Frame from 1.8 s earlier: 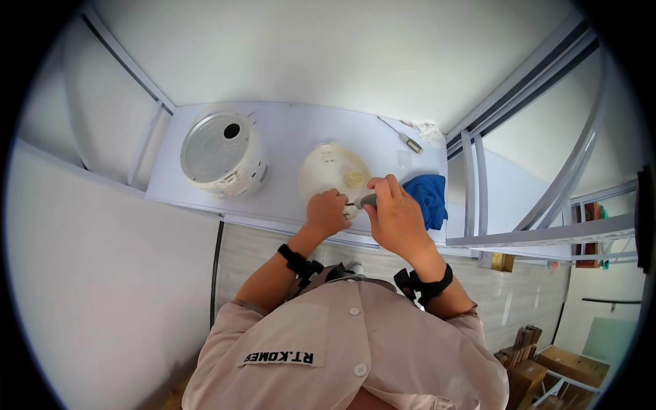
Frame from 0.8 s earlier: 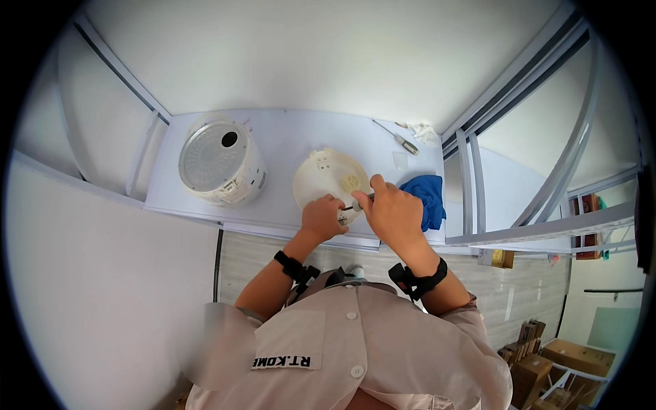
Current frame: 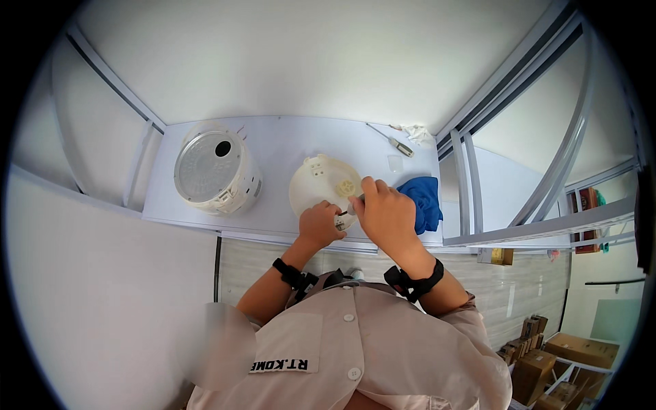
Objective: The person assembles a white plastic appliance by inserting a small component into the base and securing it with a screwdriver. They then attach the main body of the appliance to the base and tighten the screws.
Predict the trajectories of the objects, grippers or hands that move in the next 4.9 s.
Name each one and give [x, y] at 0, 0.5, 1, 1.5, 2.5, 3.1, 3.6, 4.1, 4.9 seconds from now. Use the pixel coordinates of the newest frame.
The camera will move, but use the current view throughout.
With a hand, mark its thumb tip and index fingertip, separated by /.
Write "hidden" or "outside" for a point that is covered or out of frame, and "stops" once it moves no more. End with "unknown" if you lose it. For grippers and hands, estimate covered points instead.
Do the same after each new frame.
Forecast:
large gray-handled screwdriver: [357, 205] [356, 207] [356, 208] [357, 209] [365, 208] [442, 227] [450, 246] [442, 240] [446, 215]
left hand: [341, 235]/[337, 216] [342, 235]/[337, 216] [342, 234]/[338, 216] [344, 234]/[339, 215] [344, 231]/[337, 215] [379, 223]/[378, 211] [374, 215]/[371, 214] [367, 222]/[365, 221] [381, 206]/[382, 204]
right hand: [355, 208]/[364, 191] [357, 207]/[368, 195] [362, 206]/[372, 195] [363, 198]/[373, 199] [363, 199]/[373, 197] [460, 216]/[465, 214] [459, 238]/[466, 233] [452, 229]/[458, 224] [476, 222]/[475, 214]

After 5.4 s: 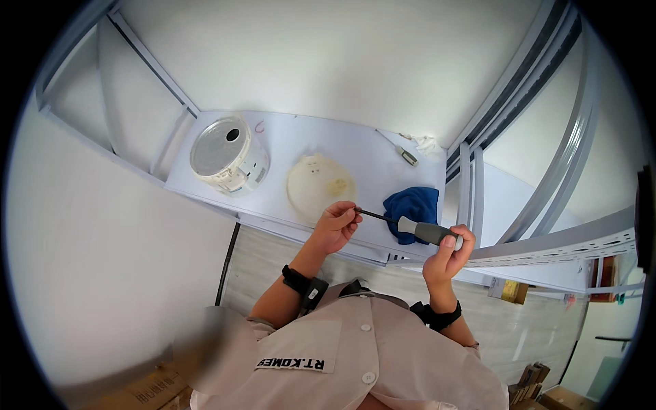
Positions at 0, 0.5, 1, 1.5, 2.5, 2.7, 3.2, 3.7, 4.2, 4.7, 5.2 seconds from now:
large gray-handled screwdriver: [412, 228] [377, 218] [369, 213] [352, 212] [331, 207] [326, 207] [333, 207] [338, 205] [344, 203] [344, 202] [338, 204]
small metal screw: [357, 209] [327, 202] [328, 206] hidden hidden hidden hidden hidden hidden hidden hidden
left hand: [349, 211]/[349, 205] [320, 204]/[321, 197] [326, 207]/[330, 205] [325, 229]/[332, 212] [320, 231]/[330, 206] [323, 231]/[331, 209] [326, 232]/[333, 210] [329, 232]/[334, 212] stops
right hand: [449, 238]/[451, 228] [416, 227]/[420, 216] [389, 219]/[408, 206] [360, 214]/[379, 203] [335, 210]/[347, 197] [325, 210]/[336, 198] [330, 208]/[344, 197] [337, 199]/[353, 193] [343, 193]/[362, 191] [343, 192]/[363, 191] [329, 200]/[357, 195]

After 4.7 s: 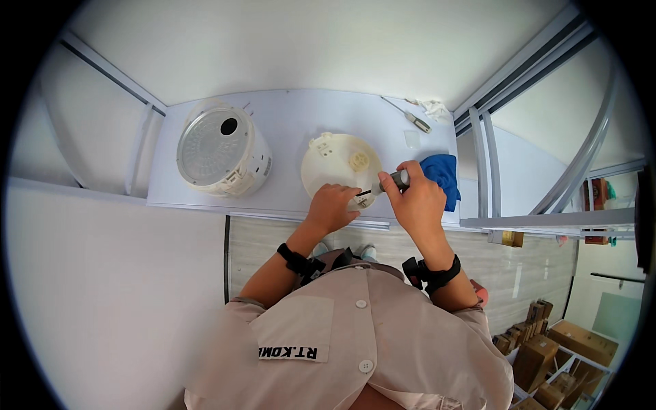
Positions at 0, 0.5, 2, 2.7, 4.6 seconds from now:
right hand: [381, 176]/[401, 172] [368, 187]/[397, 177] [382, 192]/[396, 177] [376, 194]/[391, 176] [372, 189]/[383, 177]

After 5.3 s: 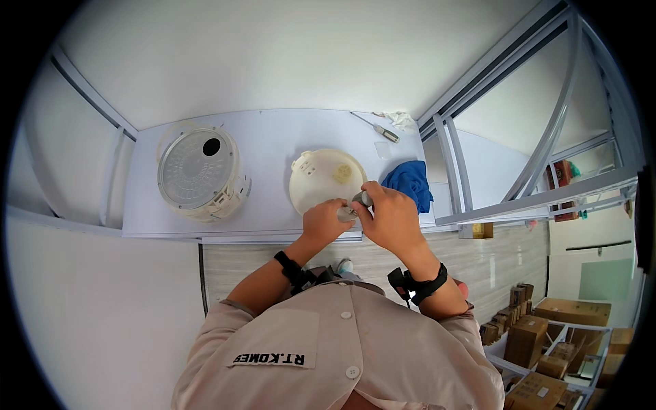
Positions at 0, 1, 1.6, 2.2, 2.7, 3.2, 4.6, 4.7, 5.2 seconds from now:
large gray-handled screwdriver: [357, 201] [426, 206] [439, 210] [435, 208] [435, 212] [443, 198] [401, 190] [400, 187] [384, 192]
small metal screw: hidden hidden hidden hidden hidden [369, 188] [335, 198] [339, 198] hidden
left hand: [351, 222]/[345, 206] [371, 217]/[364, 201] [356, 208]/[354, 203] [351, 209]/[350, 206] [353, 211]/[348, 211] [364, 188]/[369, 186] [329, 195]/[333, 197] [340, 199]/[337, 197] [346, 229]/[341, 203]
right hand: [356, 204]/[366, 191] [427, 203]/[433, 193] [441, 209]/[443, 196] [439, 204]/[440, 193] [439, 210]/[440, 196] [463, 210]/[460, 190] [425, 187]/[425, 175] [425, 182]/[425, 172] [396, 188]/[402, 176]

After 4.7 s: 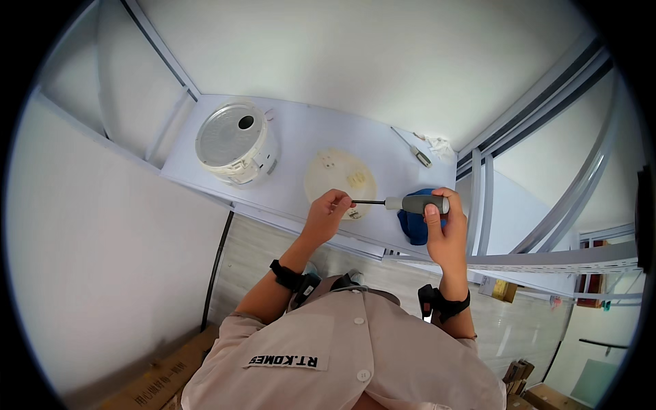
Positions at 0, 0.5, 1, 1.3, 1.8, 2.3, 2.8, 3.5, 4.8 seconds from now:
large gray-handled screwdriver: [401, 203] [388, 206] [382, 205] [378, 206] stops
left hand: [349, 202]/[349, 200] [350, 234]/[353, 208] [347, 228]/[351, 210] stops
right hand: [426, 204]/[432, 195] [401, 205]/[412, 195] [391, 206]/[402, 195] [383, 209]/[394, 197] [377, 204]/[384, 187] [378, 204]/[390, 185] [383, 204]/[392, 188] [383, 204]/[393, 191] [383, 210]/[395, 195]

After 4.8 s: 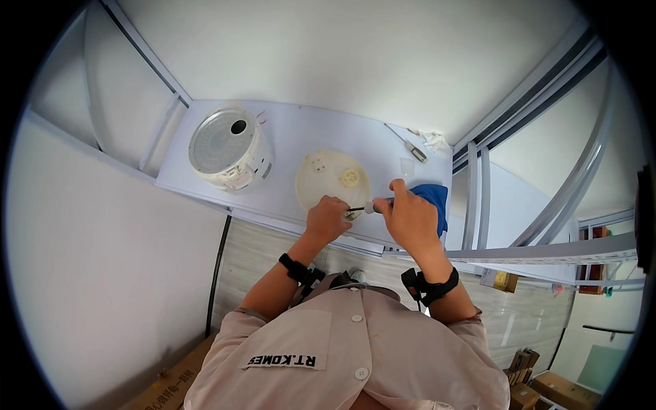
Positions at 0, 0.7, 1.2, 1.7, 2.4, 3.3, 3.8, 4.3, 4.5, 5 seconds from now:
round white plastic appliance lid: [333, 186] [337, 185] [338, 185] [337, 182] [336, 184] [330, 188] [328, 194] [316, 192] [293, 197] [272, 213]
large gray-handled screwdriver: [373, 206] [372, 208] [370, 212] [372, 210] [372, 218] [420, 211] [404, 203] [376, 192] [370, 196] [358, 209]
left hand: [348, 226]/[347, 211] [347, 227]/[349, 212] [346, 227]/[349, 214] [343, 223]/[346, 212] [344, 226]/[347, 215] [341, 221]/[348, 214] [337, 225]/[343, 215] [305, 213]/[298, 200] [265, 212]/[261, 196] [216, 208]/[236, 195]
right hand: [380, 209]/[392, 193] [373, 204]/[384, 190] [377, 217]/[382, 202] [380, 211]/[390, 201] [375, 227]/[384, 213] [423, 221]/[432, 208] [408, 216]/[412, 200] [379, 208]/[384, 193] [371, 207]/[376, 194] [348, 215]/[358, 204]

